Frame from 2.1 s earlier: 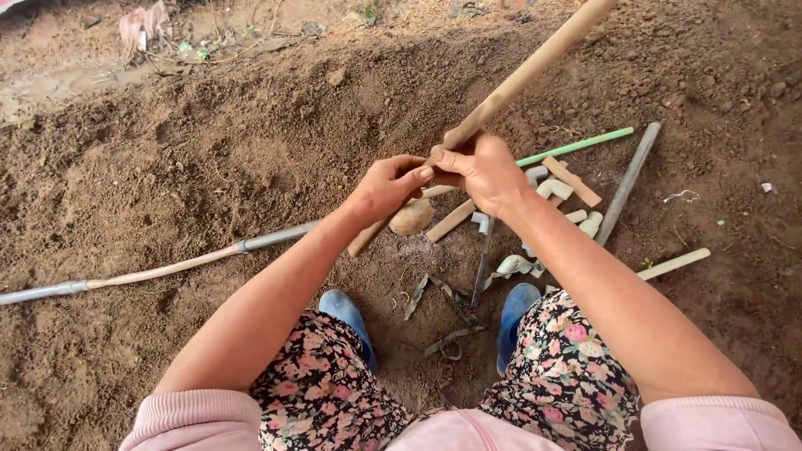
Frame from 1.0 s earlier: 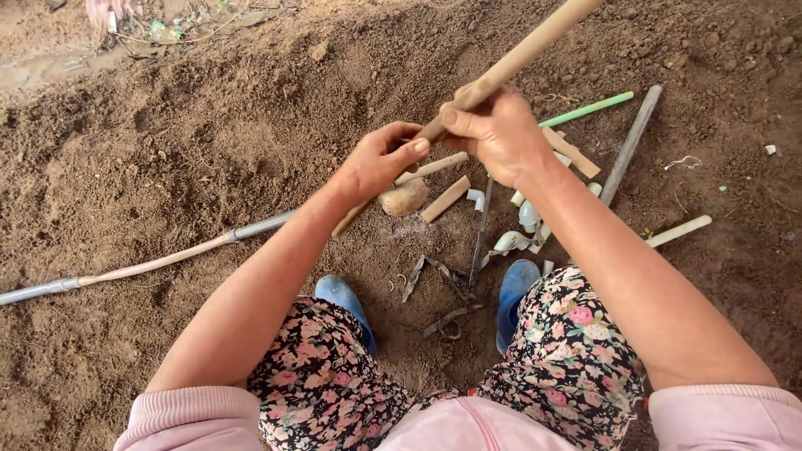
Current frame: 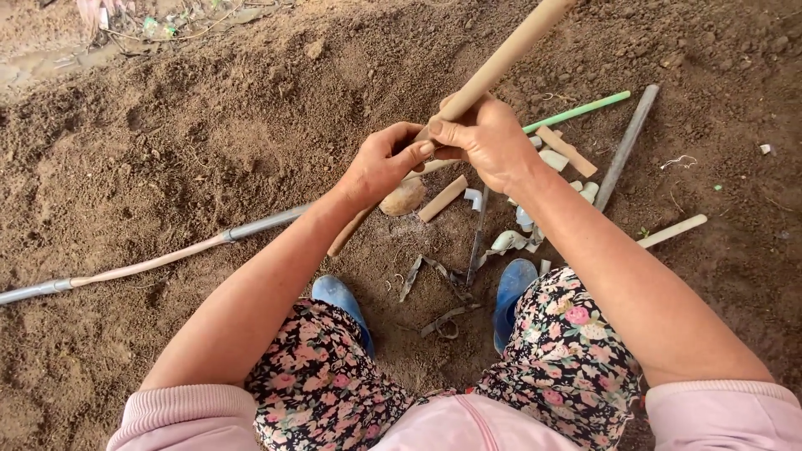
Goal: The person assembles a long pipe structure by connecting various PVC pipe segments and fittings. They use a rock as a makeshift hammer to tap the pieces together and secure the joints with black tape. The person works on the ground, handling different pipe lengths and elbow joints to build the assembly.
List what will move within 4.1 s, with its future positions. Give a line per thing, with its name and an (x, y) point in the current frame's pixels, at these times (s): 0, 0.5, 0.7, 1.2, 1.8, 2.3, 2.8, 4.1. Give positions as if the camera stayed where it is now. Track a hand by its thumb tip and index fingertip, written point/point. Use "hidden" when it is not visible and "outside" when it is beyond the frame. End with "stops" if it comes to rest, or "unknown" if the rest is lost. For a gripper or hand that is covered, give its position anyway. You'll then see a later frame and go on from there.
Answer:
long tan PVC pipe: (434, 128) (430, 126) (423, 132) (416, 145) (401, 150) (403, 160) (396, 171) (416, 159)
right hand: (429, 120)/(443, 108) (422, 123)/(438, 116) (423, 118)/(437, 108) (424, 132)/(437, 119) (429, 112)/(439, 98) (421, 124)/(436, 119) (435, 106)/(441, 98) (462, 99)/(464, 96)

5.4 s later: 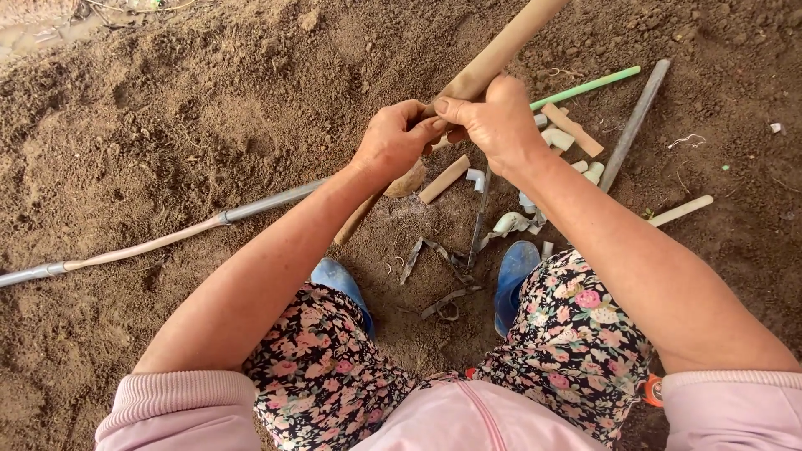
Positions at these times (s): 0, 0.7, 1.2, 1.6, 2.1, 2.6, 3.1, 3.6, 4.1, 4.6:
long tan PVC pipe: (436, 113) (438, 113) (447, 98) (452, 95) (453, 89) (463, 82) (472, 77) (475, 76) (486, 67) (489, 64)
left hand: (441, 124)/(440, 129) (434, 135)/(432, 132) (436, 126)/(437, 127) (434, 124)/(436, 124) (432, 129)/(432, 125) (433, 138)/(426, 131) (422, 143)/(427, 134) (439, 134)/(432, 132) (425, 144)/(427, 137) (441, 138)/(435, 136)
right hand: (439, 105)/(442, 101) (434, 112)/(434, 112) (453, 92)/(453, 90) (435, 108)/(435, 108) (451, 94)/(453, 86) (431, 115)/(428, 111) (454, 90)/(455, 87) (435, 115)/(433, 108) (442, 102)/(446, 99) (434, 114)/(439, 108)

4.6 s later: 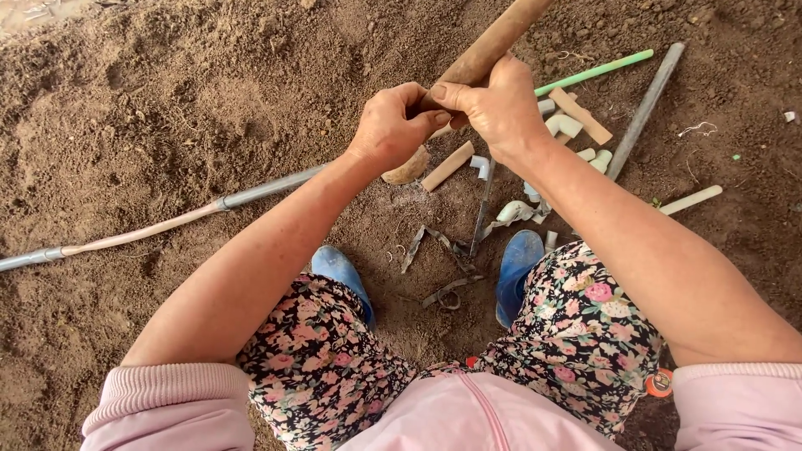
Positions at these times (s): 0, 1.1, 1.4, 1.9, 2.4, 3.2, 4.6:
long tan PVC pipe: (496, 41) (628, 108) (613, 107) (596, 103) (562, 116) (536, 117) (512, 135)
gray pipe and pale hose assembly: (237, 199) (271, 187) (269, 192) (270, 191) (272, 193) (274, 193) (272, 202)
left hand: (444, 121)/(437, 119) (385, 179)/(386, 163) (393, 178)/(387, 173) (397, 180)/(392, 172) (399, 183)/(395, 174) (412, 182)/(408, 175) (387, 191)/(386, 184)
right hand: (438, 95)/(443, 89) (534, 126)/(538, 131) (526, 122)/(530, 129) (526, 118)/(529, 122) (493, 140)/(496, 140) (457, 147)/(461, 148) (463, 149)/(466, 159)

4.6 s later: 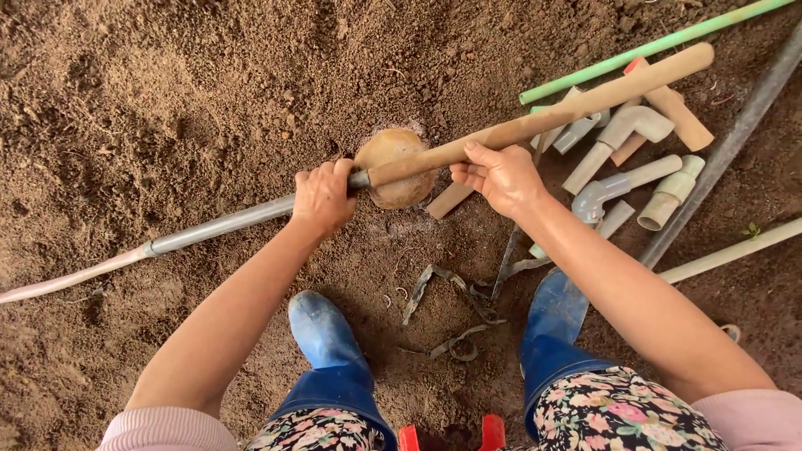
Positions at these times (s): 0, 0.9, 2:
long tan PVC pipe: (545, 119) (523, 126) (529, 121)
left hand: (351, 189)/(348, 174) (376, 196)/(356, 175) (367, 202)/(359, 179)
right hand: (466, 142)/(467, 146) (468, 142)/(470, 148) (521, 119)/(517, 130)

